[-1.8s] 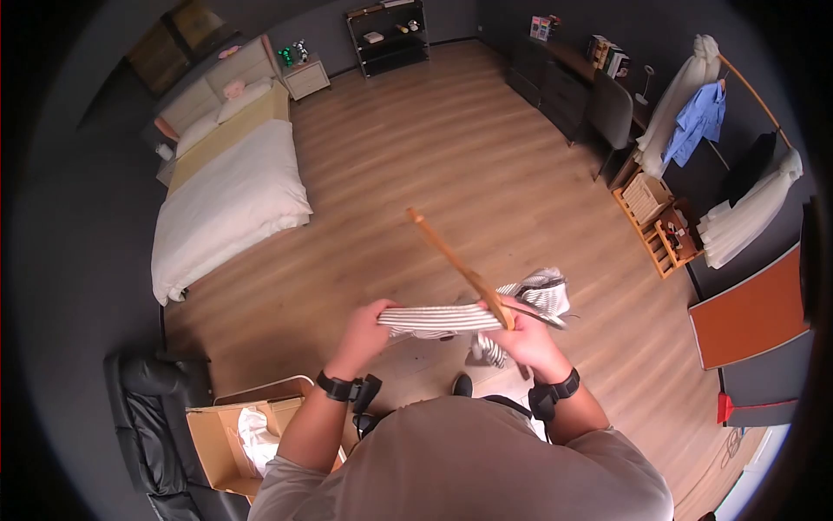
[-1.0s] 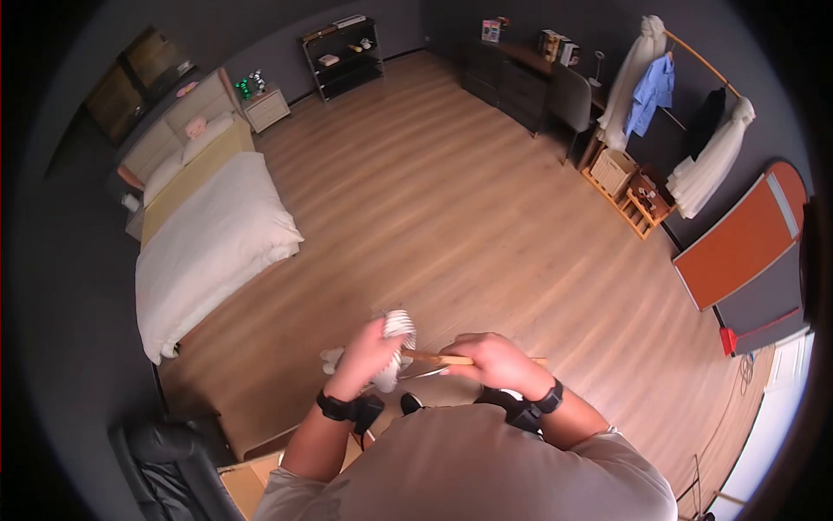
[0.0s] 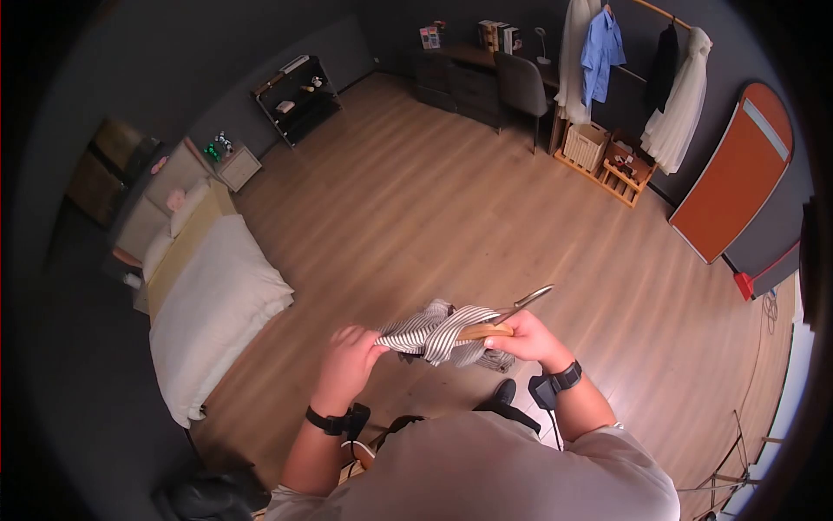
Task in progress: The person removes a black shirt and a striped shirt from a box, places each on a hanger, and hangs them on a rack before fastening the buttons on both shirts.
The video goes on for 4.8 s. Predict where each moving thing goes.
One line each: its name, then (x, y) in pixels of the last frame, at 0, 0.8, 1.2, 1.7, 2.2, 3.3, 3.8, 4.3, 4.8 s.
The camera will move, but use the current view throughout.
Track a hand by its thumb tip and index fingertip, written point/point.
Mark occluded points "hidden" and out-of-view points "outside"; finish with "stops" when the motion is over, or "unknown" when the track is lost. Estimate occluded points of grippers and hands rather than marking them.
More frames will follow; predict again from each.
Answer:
striped shirt: (437, 336) (465, 355) (460, 343) (492, 326) (510, 298) (541, 272) (563, 240) (514, 182) (543, 145)
wooden hanger: (482, 331) (485, 334) (474, 327) (493, 304) (501, 316) (533, 261) (527, 222) (514, 183) (560, 141)
left hand: (383, 345)/(377, 335) (459, 325)/(463, 328) (438, 321)/(430, 322) (481, 324)/(464, 313) (493, 327)/(486, 316) (523, 278)/(505, 271) (533, 239)/(527, 232) (513, 186)/(511, 185) (510, 141)/(510, 136)
right hand: (483, 343)/(484, 342) (485, 355)/(483, 352) (483, 341)/(480, 339) (529, 294)/(512, 291) (506, 297)/(503, 250) (538, 285)/(539, 280) (563, 269)/(554, 258) (529, 194)/(524, 185) (574, 148)/(570, 148)

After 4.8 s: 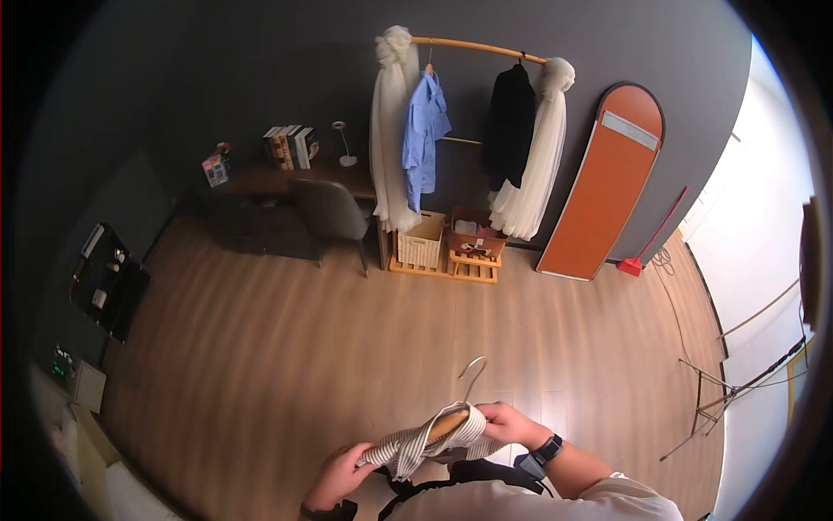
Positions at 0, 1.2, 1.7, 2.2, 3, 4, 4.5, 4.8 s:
striped shirt: (427, 445) (507, 236) (480, 173) (463, 139) (492, 94) (473, 96) stops
wooden hanger: (448, 423) (520, 228) (478, 152) (456, 123) (479, 69) stops
left hand: (379, 464)/(373, 446) (472, 216)/(470, 218) (458, 172)/(449, 174) (440, 129)/(436, 136) (474, 71)/(466, 76) (508, 104)/(494, 96) (513, 100)/(500, 96) (465, 98)/(462, 91)
right hand: (472, 425)/(463, 421) (537, 240)/(530, 234) (497, 168)/(494, 167) (484, 143)/(483, 145) (501, 89)/(500, 89) (451, 94)/(445, 92) (456, 95)/(452, 93) (484, 95)/(485, 90)

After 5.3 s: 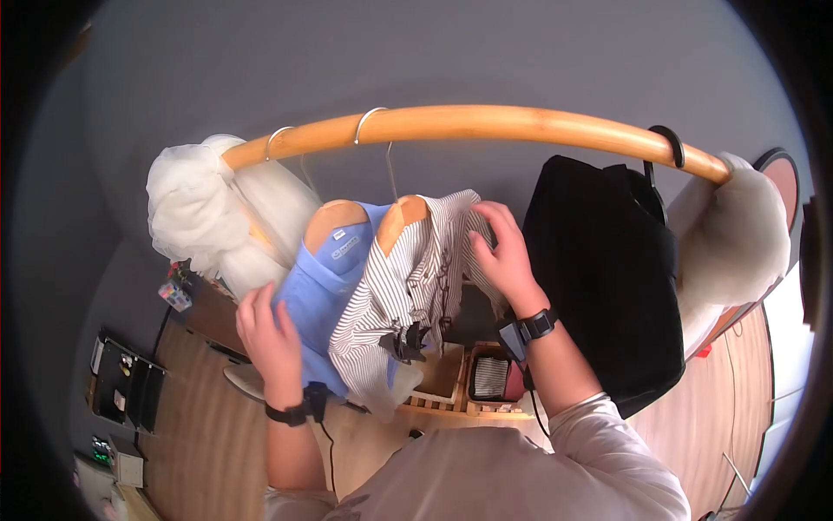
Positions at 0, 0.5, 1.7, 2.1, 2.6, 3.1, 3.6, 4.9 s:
left hand: (292, 305)/(280, 288) (396, 335)/(407, 305) (416, 319)/(410, 312) (414, 339)/(413, 333) (411, 357)/(403, 351) (426, 355)/(423, 346) (429, 356)/(424, 348) (395, 347)/(391, 342)
right hand: (475, 237)/(474, 213) (420, 322)/(429, 314) (441, 290)/(440, 286) (451, 303)/(451, 302) (449, 319)/(452, 321) (430, 334)/(432, 333) (435, 337)/(434, 337) (459, 301)/(459, 299)

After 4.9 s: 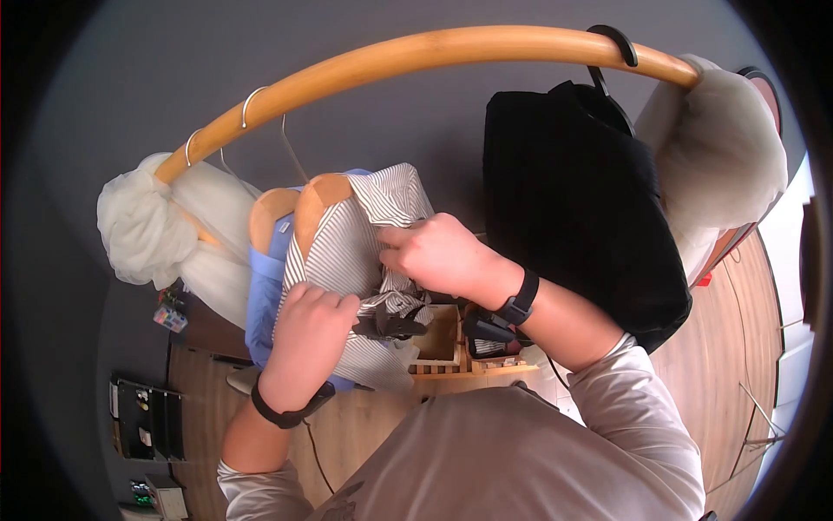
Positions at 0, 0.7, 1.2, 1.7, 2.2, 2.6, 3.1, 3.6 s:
striped shirt: (359, 274) (379, 294) (381, 290) (377, 286) (349, 279) (343, 286) (352, 278) (357, 279)
left hand: (350, 322)/(343, 317) (386, 319)/(376, 316) (386, 315)/(377, 318) (384, 306)/(370, 305) (338, 338)/(295, 307) (283, 274)/(278, 268) (282, 276)/(279, 290) (272, 340)/(262, 331)
right hand: (407, 261)/(407, 258) (385, 287)/(379, 280) (390, 291)/(387, 283) (392, 301)/(386, 282) (423, 247)/(383, 246) (366, 210)/(359, 207) (377, 192)/(391, 194) (448, 220)/(457, 204)

